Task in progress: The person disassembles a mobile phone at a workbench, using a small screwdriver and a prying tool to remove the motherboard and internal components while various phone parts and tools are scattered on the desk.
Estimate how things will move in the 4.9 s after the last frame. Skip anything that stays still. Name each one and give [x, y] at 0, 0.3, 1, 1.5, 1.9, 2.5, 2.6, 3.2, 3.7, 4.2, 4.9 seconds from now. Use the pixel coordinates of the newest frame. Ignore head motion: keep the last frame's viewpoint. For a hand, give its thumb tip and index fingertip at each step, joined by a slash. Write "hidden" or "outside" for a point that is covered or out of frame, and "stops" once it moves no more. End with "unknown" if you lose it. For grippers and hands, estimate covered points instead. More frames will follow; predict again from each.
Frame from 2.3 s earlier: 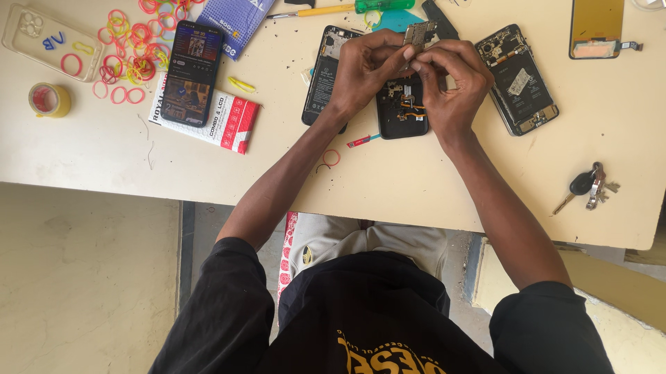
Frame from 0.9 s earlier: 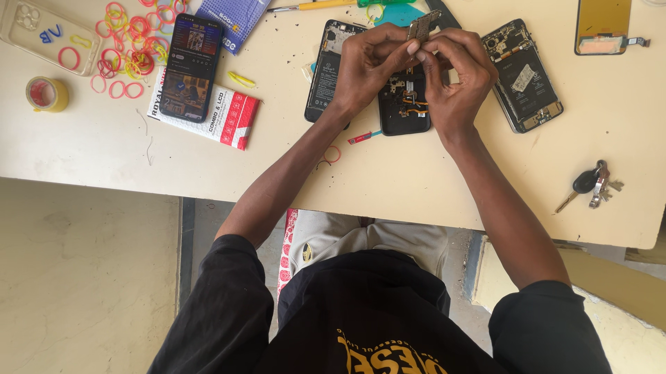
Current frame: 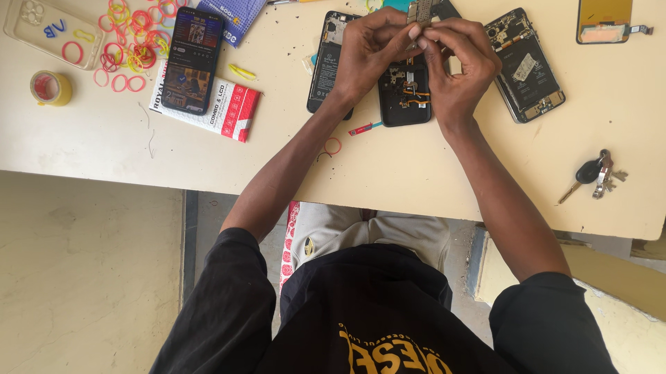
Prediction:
right hand: [423, 39]/[426, 33] [426, 35]/[429, 30] [433, 32]/[435, 31] [423, 35]/[428, 31] [425, 32]/[427, 28] [434, 32]/[433, 30] [435, 30]/[436, 30] [429, 33]/[429, 29] [433, 29]/[435, 29] stops

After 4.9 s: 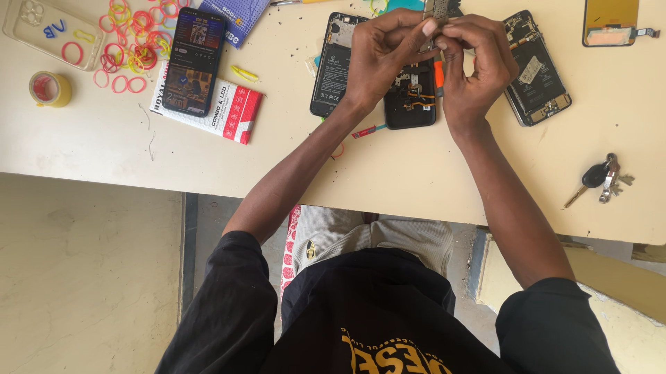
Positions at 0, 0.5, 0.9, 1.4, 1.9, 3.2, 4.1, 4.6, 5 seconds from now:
right hand: [443, 30]/[447, 29] [439, 33]/[436, 28] [442, 37]/[435, 30] [440, 36]/[443, 35] [453, 39]/[436, 29] [442, 36]/[442, 32] [433, 39]/[442, 40] [449, 36]/[437, 30] [445, 37]/[447, 40]

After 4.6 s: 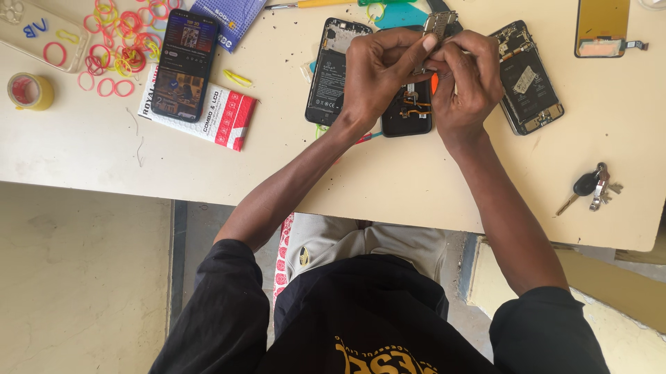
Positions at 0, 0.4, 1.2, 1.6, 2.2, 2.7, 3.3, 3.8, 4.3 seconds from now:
left hand: [429, 39]/[435, 40] [429, 34]/[440, 38] [422, 42]/[427, 35] [424, 42]/[428, 33] [428, 47]/[433, 39] [427, 50]/[427, 26] [422, 43]/[424, 21] stops
right hand: [449, 48]/[438, 42] [445, 48]/[448, 52] [429, 51]/[437, 46] [429, 54]/[436, 50] [444, 51]/[441, 49] [433, 56]/[438, 61] [433, 50]/[441, 47] stops

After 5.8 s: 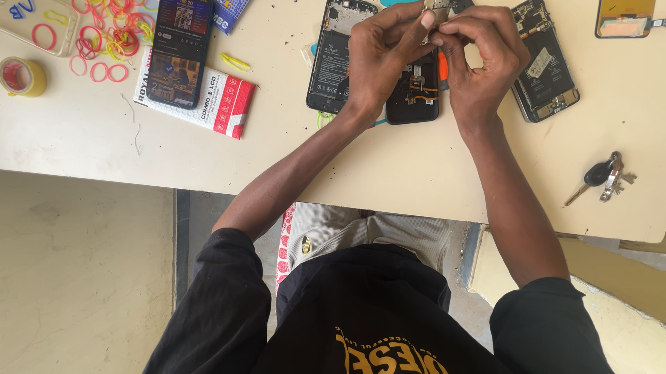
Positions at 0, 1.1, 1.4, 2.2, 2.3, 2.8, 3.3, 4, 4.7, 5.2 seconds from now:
phone motherboard: [438, 12] [447, 7] [446, 2] outside outside [419, 3] [425, 20] [423, 16] outside [444, 26]
small camera module: hidden hidden hidden [435, 25] [433, 27] [456, 54] [457, 51] [433, 54] [425, 83] [425, 83]
left hand: [427, 21]/[434, 7] [432, 24]/[436, 7] [430, 21]/[433, 2] [413, 8]/outside [411, 7]/outside [406, 6]/[412, 3] [407, 10]/[420, 11] [403, 5]/[420, 1] [399, 8]/outside [440, 52]/[432, 14]
right hand: [438, 27]/[445, 25] [436, 31]/[447, 31] [436, 30]/[446, 28] [433, 36]/[448, 18] [431, 37]/[445, 18] [467, 51]/[468, 56] [465, 51]/[467, 64] [448, 46]/[450, 51] [449, 47]/[448, 37] [473, 25]/[472, 11]

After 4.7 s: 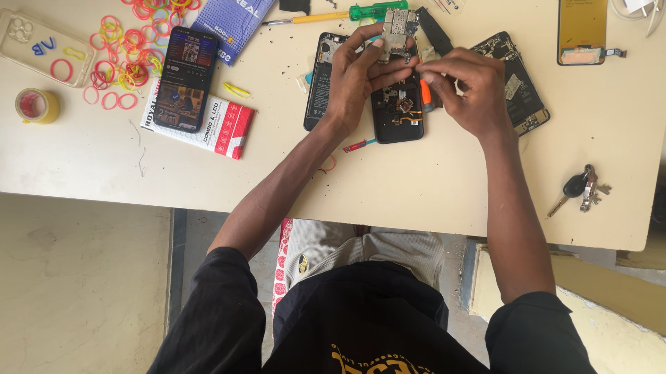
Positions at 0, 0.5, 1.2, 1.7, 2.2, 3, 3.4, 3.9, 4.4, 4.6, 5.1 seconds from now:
phone motherboard: [398, 34] [416, 57] [420, 47] [428, 44] [427, 42] [423, 46] [401, 35] [387, 44] [399, 54] stops
orange and grey screwdriver: [426, 89] [426, 89] [426, 89] [426, 89] [426, 89] [426, 89] [426, 89] [427, 72] [458, 59] [470, 60] [489, 48]
left hand: [377, 43]/[390, 28] [414, 79]/[405, 48] [410, 74]/[407, 19] [409, 73]/[414, 24] [407, 70]/[411, 26] [403, 61]/[406, 18] [400, 56]/[397, 16] [391, 48]/[388, 34] [405, 56]/[404, 26] [407, 57]/[408, 33] [405, 58]/[408, 37]
right hand: [423, 74]/[421, 66] [440, 56]/[440, 44] [436, 62]/[442, 53] [453, 52]/[454, 42] [472, 44]/[463, 35] [442, 59]/[446, 42] [457, 49]/[456, 33] [428, 80]/[427, 60] [466, 51]/[444, 33] [475, 60]/[469, 23] [453, 54]/[458, 44]

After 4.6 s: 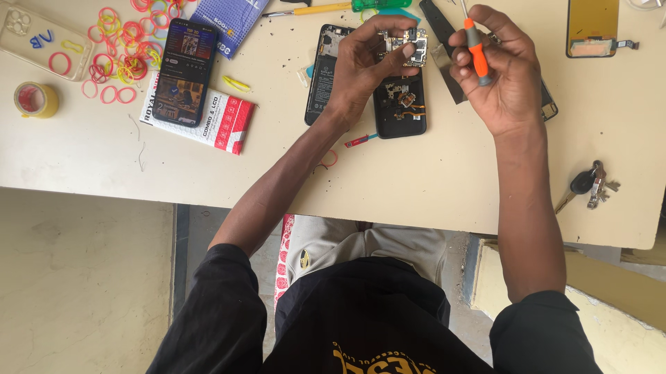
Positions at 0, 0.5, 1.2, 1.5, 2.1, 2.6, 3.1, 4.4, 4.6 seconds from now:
phone motherboard: [404, 47] [402, 50] [404, 53] [404, 55] [407, 57] stops
orange and grey screwdriver: [477, 52] [497, 40] [475, 64] [490, 40] [491, 44] [484, 57] [490, 42] [495, 48] [491, 52]
left hand: [412, 49]/[413, 25] [410, 50]/[413, 29] [411, 55]/[413, 33] [410, 56]/[415, 36] [414, 57]/[418, 30] [413, 58]/[418, 36] [414, 61]/[420, 44] [417, 57]/[422, 37] [417, 58]/[421, 35]
right hand: [482, 52]/[476, 14] [459, 46]/[464, 35] [433, 52]/[445, 47] [445, 41]/[456, 35] [449, 43]/[461, 39] [443, 49]/[455, 44] [446, 45]/[454, 41] [449, 48]/[463, 43] [448, 49]/[460, 43]

